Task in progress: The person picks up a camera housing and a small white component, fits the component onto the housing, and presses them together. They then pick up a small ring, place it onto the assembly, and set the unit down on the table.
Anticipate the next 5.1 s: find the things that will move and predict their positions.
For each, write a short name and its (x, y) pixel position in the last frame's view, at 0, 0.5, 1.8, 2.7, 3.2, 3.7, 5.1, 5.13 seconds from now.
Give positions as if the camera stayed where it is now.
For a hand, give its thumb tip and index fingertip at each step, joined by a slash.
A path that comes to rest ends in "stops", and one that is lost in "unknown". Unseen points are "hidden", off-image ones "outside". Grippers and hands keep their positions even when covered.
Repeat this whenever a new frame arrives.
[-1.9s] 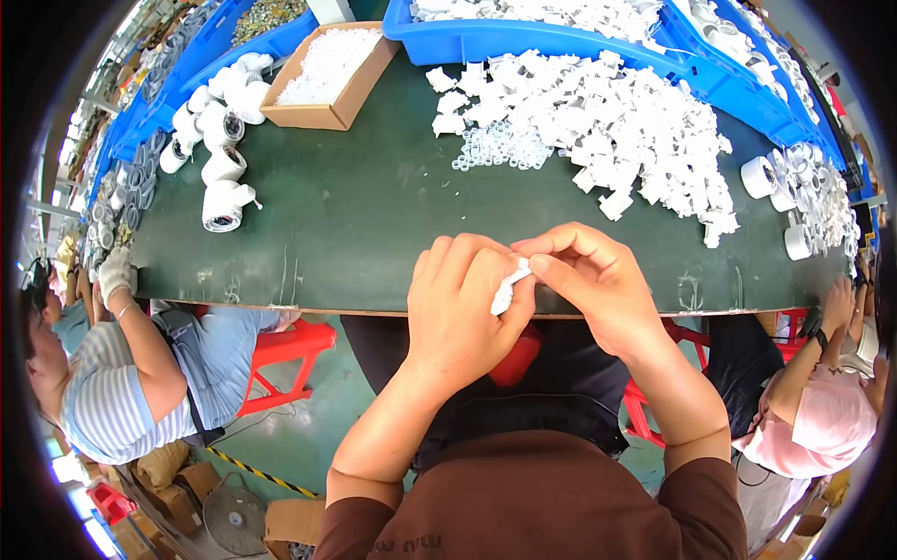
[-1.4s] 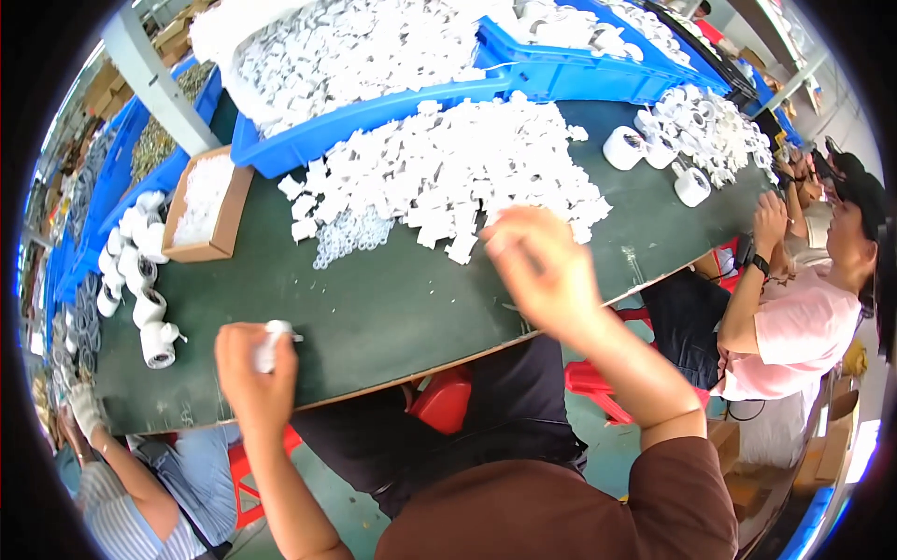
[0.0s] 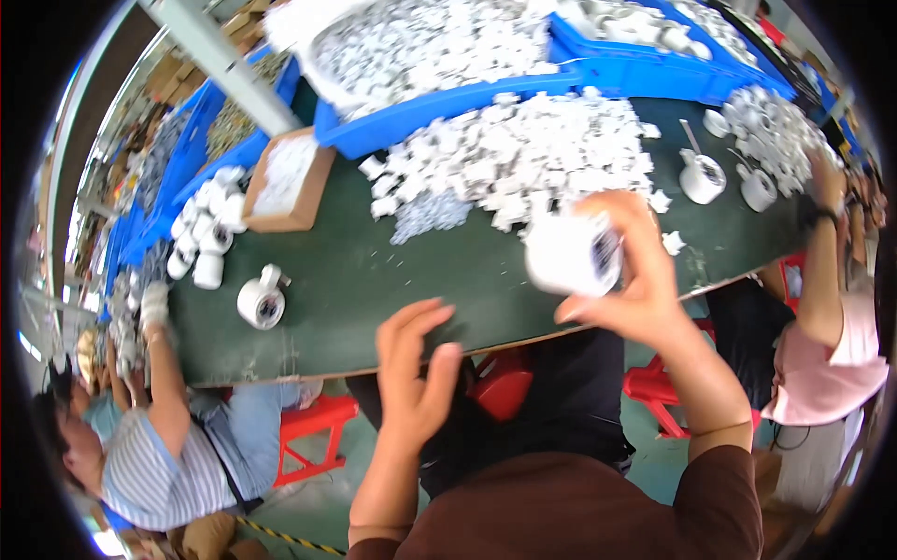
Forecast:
white camera housing: (573, 253) (428, 342) (429, 351) (424, 353) (398, 352) (402, 347) (436, 331) (436, 331)
small white plastic cover: hidden hidden (529, 237) (468, 297) (449, 307) (430, 316) stops
left hand: (447, 351)/(434, 313) (447, 351)/(416, 308) (431, 332)/(427, 323) (418, 327)/(420, 319) (386, 320)/(392, 313) (393, 323)/(392, 313) (422, 330)/(427, 302) (422, 330)/(426, 301)
right hand: (565, 300)/(582, 211) (475, 318)/(469, 262) (554, 253)/(524, 237) (474, 317)/(455, 279) (340, 496)/(321, 425) (434, 338)/(419, 304) (443, 333)/(435, 303) (443, 333)/(435, 302)

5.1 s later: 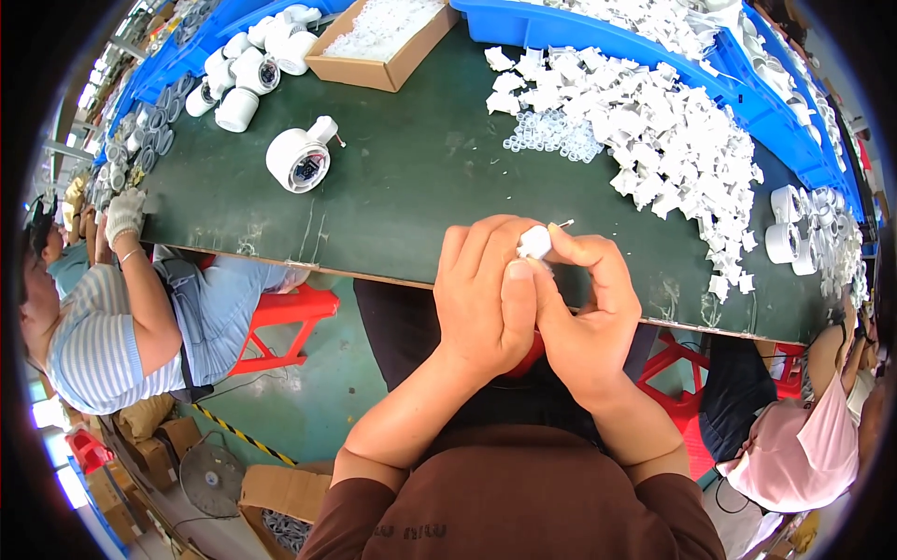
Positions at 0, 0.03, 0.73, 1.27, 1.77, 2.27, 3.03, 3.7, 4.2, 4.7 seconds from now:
white camera housing: (533, 269) (532, 269) (516, 280) (516, 278) (522, 277) (530, 277) (523, 281) (290, 130) (274, 122) (274, 122)
white camera housing: (779, 244) (779, 244) (779, 244) (779, 244) (779, 244) (779, 244) (779, 244) (794, 239) (732, 251) (537, 273)
small white plastic cover: (534, 242) (532, 241) (537, 253) (537, 254) (544, 251) (547, 252) (540, 253) (301, 114) (288, 93) (288, 93)
small translucent ring: hidden hidden hidden hidden (569, 148) (550, 250) (544, 248) hidden hidden hidden
left hand: (525, 263)/(535, 231) (526, 263)/(534, 230) (527, 266)/(530, 245) (531, 264)/(530, 245) (533, 263)/(535, 245) (541, 267)/(540, 244) (532, 266)/(528, 245) (305, 130)/(295, 114) (474, 235)/(477, 186) (541, 274)/(537, 225)
right hand: (532, 273)/(546, 237) (531, 273)/(546, 236) (584, 200)/(584, 197) (573, 155)/(574, 152) (578, 156)/(582, 152) (574, 256)/(566, 242) (557, 249)/(544, 237) (762, 221)/(791, 217) (702, 270)/(741, 223) (558, 297)/(564, 230)

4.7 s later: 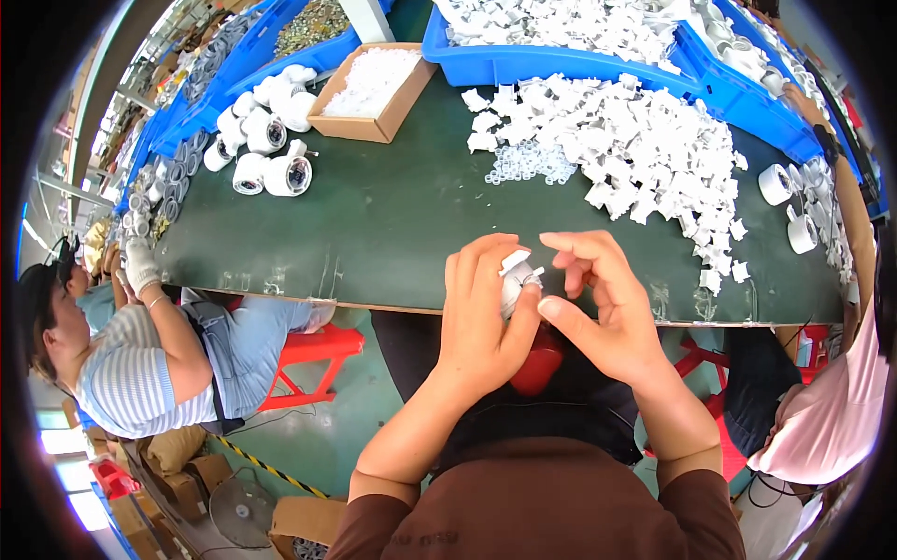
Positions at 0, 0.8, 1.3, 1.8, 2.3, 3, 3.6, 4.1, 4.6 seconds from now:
white camera housing: (516, 287) (535, 304) (526, 303) (514, 310) (517, 323) (489, 273) (485, 271) (480, 287) (501, 271)
small white plastic cover: hidden (712, 277) (708, 273) (653, 234) (551, 272) (509, 260) (500, 261) (492, 260) (517, 250)
left hand: (529, 289)/(519, 245) (526, 293)/(525, 279) (509, 285)/(510, 279) (499, 283)/(507, 281) (514, 276)/(533, 282) (497, 272)/(504, 245) (500, 278)/(505, 251) (512, 278)/(507, 251) (524, 265)/(520, 246)
right hand: (545, 308)/(540, 247) (547, 299)/(543, 282) (707, 285)/(711, 261) (654, 248)/(650, 225) (564, 291)/(544, 252) (522, 285)/(513, 244) (514, 291)/(516, 250) (510, 289)/(513, 255) (549, 173)/(548, 165)

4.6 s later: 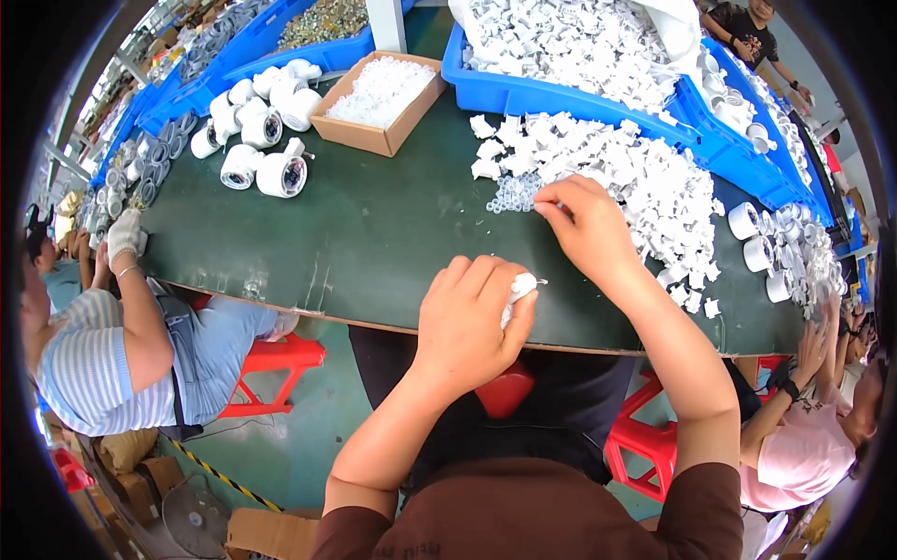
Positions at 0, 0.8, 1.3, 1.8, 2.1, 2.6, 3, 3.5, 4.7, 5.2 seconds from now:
white camera housing: (512, 304) (526, 313) (517, 312) (500, 318) (477, 316) (321, 179) stops
white camera housing: (744, 220) (744, 220) (744, 220) (744, 220) (744, 220) (744, 220) (744, 220) (708, 240) (516, 318) (525, 320)
white camera housing: (758, 253) (758, 253) (758, 253) (758, 253) (758, 253) (758, 253) (758, 253) (768, 270) (725, 272) (725, 272)
small white plastic cover: (524, 284) (535, 297) (538, 298) (540, 297) (533, 300) hidden hidden hidden hidden hidden
small translucent ring: (535, 204) (545, 292) (528, 295) (521, 291) (509, 292) hidden hidden hidden hidden hidden
left hand: (519, 297)/(518, 278) (540, 308)/(532, 289) (533, 311)/(528, 290) (523, 311)/(519, 295) (510, 308)/(506, 298) (370, 253)/(330, 219) (377, 255)/(357, 223) (382, 254)/(365, 225) (520, 336)/(512, 277) (520, 311)/(522, 288)
right hand: (544, 210)/(544, 202) (562, 290)/(552, 280) (538, 299)/(529, 290) (530, 289)/(527, 285) (514, 292)/(513, 290) (763, 254)/(777, 249) (743, 211)/(757, 204) (697, 240)/(717, 230) (547, 328)/(553, 261) (549, 315)/(551, 301)

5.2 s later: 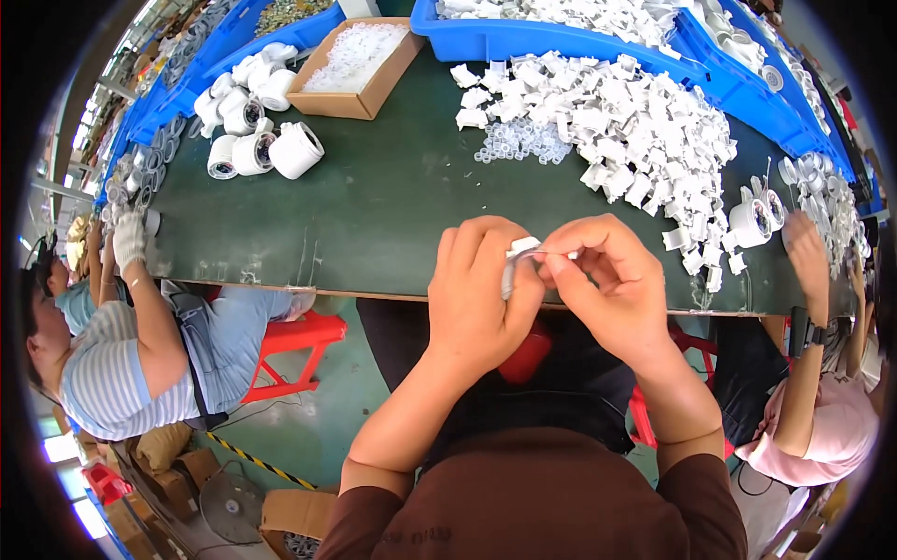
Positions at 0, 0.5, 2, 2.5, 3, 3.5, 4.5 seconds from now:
white camera housing: (516, 273) (542, 277) (520, 287) (502, 290) (499, 293) (463, 260) (466, 271)
small white plastic cover: hidden hidden (645, 222) (634, 223) (540, 236) (480, 250) (473, 247)
left hand: (520, 264)/(519, 238) (532, 269)/(533, 251) (502, 266)/(513, 259) (500, 267)/(508, 262) (506, 273)/(509, 258) (469, 256)/(472, 221) (485, 264)/(479, 237)
right hand: (550, 266)/(550, 250) (549, 274)/(548, 256) (648, 233)/(659, 219) (638, 234)/(644, 218) (547, 253)/(538, 204) (496, 277)/(484, 228) (510, 253)/(503, 236)

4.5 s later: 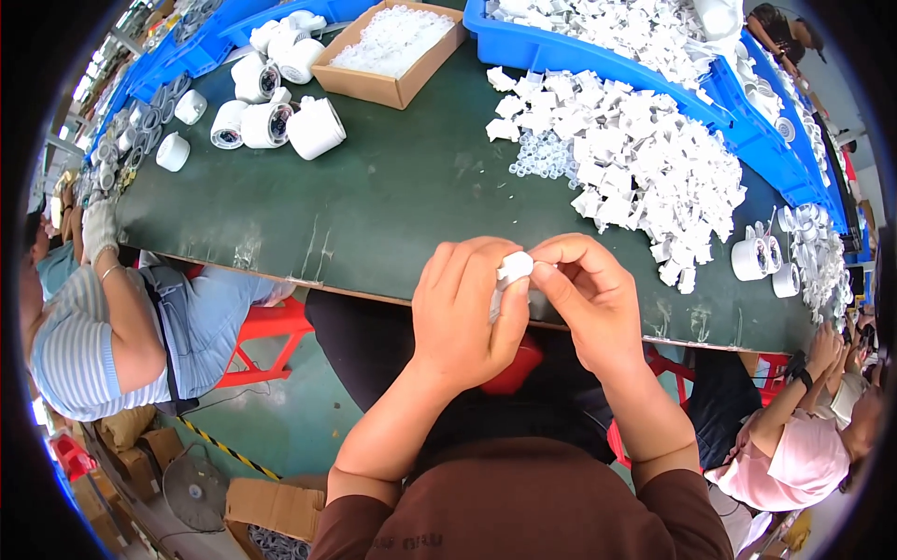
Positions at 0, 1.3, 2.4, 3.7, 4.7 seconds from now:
white camera housing: (503, 290) (508, 285) (296, 159) stops
white camera housing: (750, 258) (750, 258) (755, 255) (517, 287) (516, 308)
small white plastic cover: (516, 266) (514, 266) (274, 184) stops
left hand: (512, 281)/(510, 253) (517, 277)/(511, 251) (404, 206)/(388, 155) (525, 291)/(516, 236) (529, 288)/(528, 279)
right hand: (539, 273)/(534, 255) (528, 265)/(527, 257) (736, 256)/(762, 244) (557, 296)/(551, 251) (586, 252)/(583, 235)

